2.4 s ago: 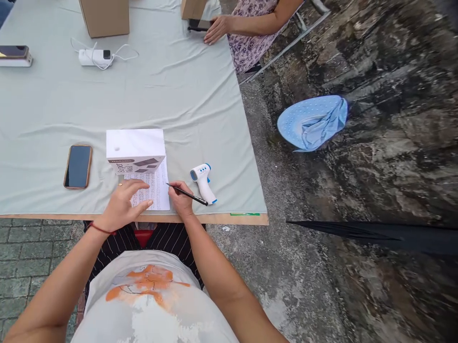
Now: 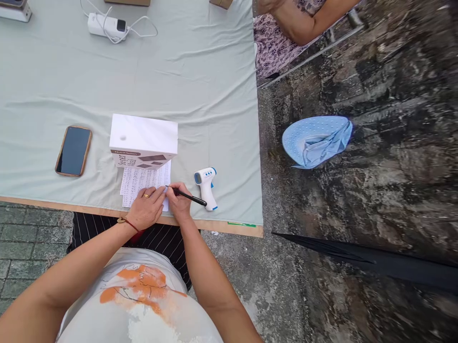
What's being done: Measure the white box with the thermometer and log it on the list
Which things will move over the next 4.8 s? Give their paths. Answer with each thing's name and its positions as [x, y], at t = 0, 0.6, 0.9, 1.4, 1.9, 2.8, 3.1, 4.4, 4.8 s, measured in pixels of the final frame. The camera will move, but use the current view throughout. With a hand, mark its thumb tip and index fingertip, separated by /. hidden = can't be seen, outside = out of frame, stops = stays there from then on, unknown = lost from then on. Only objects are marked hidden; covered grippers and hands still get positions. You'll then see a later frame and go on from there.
white and blue infrared thermometer: [207, 187] [207, 187] [207, 187] [207, 187] [207, 187] [207, 187] [204, 181] [151, 178] [156, 182]
black pen: [188, 195] [189, 196] [189, 196] [188, 195] [190, 196] [173, 189] stops
right hand: [171, 189]/[169, 190] [172, 188]/[170, 189] [171, 188]/[170, 190] [171, 188]/[170, 190] [173, 188]/[172, 189] [184, 183]/[172, 174] [196, 189]/[210, 181] [148, 183]/[144, 183] [151, 186]/[149, 189]

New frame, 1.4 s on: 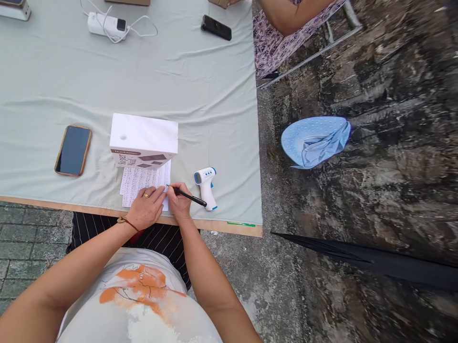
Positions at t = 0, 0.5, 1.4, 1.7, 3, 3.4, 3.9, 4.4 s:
white Super Meal box: [144, 141] [144, 141] [145, 137] [146, 136] [145, 139] [146, 139] [137, 133] [142, 138]
white and blue infrared thermometer: [206, 187] [206, 187] [206, 187] [204, 181] [151, 178] [156, 182] [210, 190] [204, 176]
black pen: [188, 195] [190, 196] [173, 188] stops
right hand: [171, 188]/[170, 190] [173, 188]/[172, 189] [184, 183]/[172, 173] [195, 189]/[209, 181] [148, 183]/[144, 183] [151, 185]/[149, 189] [200, 196]/[191, 195] [197, 181]/[207, 179]

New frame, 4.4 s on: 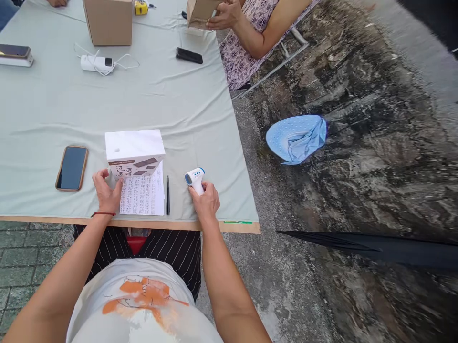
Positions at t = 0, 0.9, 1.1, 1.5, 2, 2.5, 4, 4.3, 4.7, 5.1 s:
black pen: [167, 195] [179, 198] [185, 200] stops
left hand: [120, 179]/[108, 170] [158, 210]/[161, 202] stops
right hand: [191, 187]/[200, 184] [175, 191]/[176, 186] [176, 191]/[169, 188] [166, 194]/[164, 194] stops

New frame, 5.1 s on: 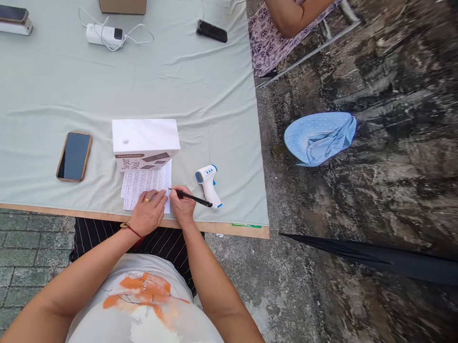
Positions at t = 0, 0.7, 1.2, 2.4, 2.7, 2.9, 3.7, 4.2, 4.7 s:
white Super Meal box: [146, 145] [146, 145] hidden [139, 140] [139, 140] [140, 141] [135, 138] [143, 140] [143, 140]
white and blue infrared thermometer: [208, 185] [208, 185] [203, 179] [152, 154] [152, 155] [165, 167] [203, 176] [205, 185] [205, 185]
black pen: [191, 196] [177, 189] [177, 189] [177, 189] [177, 189] [177, 189] [177, 189] [178, 184] [183, 187]
right hand: [174, 191]/[171, 191] [186, 183]/[175, 171] [199, 186]/[204, 179] [148, 162]/[147, 156] [149, 162]/[148, 158] [159, 173]/[159, 168] [196, 183]/[206, 176] [177, 183]/[177, 175] unknown

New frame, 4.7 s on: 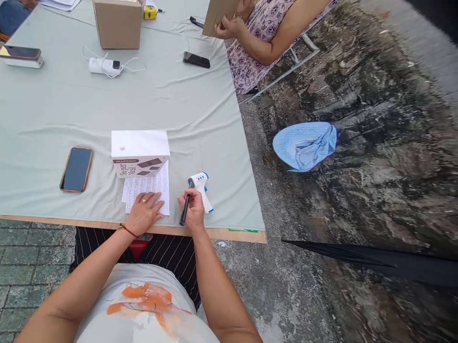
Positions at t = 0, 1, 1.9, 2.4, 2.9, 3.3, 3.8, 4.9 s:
black pen: [179, 195] [188, 200] [184, 199] [184, 199] [185, 200] [184, 199] [184, 199] [171, 202]
left hand: [161, 215]/[163, 204] [165, 214]/[168, 203] [165, 213]/[167, 202] [165, 213]/[167, 202] [165, 213]/[167, 202] [165, 214]/[168, 202] [164, 214]/[168, 203] [131, 190]/[127, 185]

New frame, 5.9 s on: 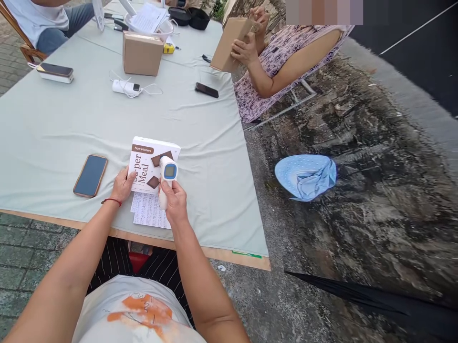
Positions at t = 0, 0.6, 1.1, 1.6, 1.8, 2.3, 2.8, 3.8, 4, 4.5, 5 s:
white and blue infrared thermometer: [167, 178] [166, 178] [173, 190] [205, 205] [206, 202] [207, 200] [209, 209] stops
black pen: [190, 214] [190, 214] [190, 214] [190, 214] [190, 214] [190, 214] [197, 215] [201, 208] stops
left hand: [135, 171]/[138, 167] [142, 178]/[137, 168] [143, 181]/[132, 163] [141, 179]/[128, 159] [141, 179]/[129, 160] [141, 195]/[138, 184] [165, 219]/[172, 214] stops
right hand: [164, 180]/[158, 179] [162, 182]/[159, 178] [167, 191]/[166, 191] [195, 210]/[194, 204] [198, 207]/[198, 201] [200, 205]/[203, 199] [191, 207]/[186, 198] [179, 205]/[178, 206] stops

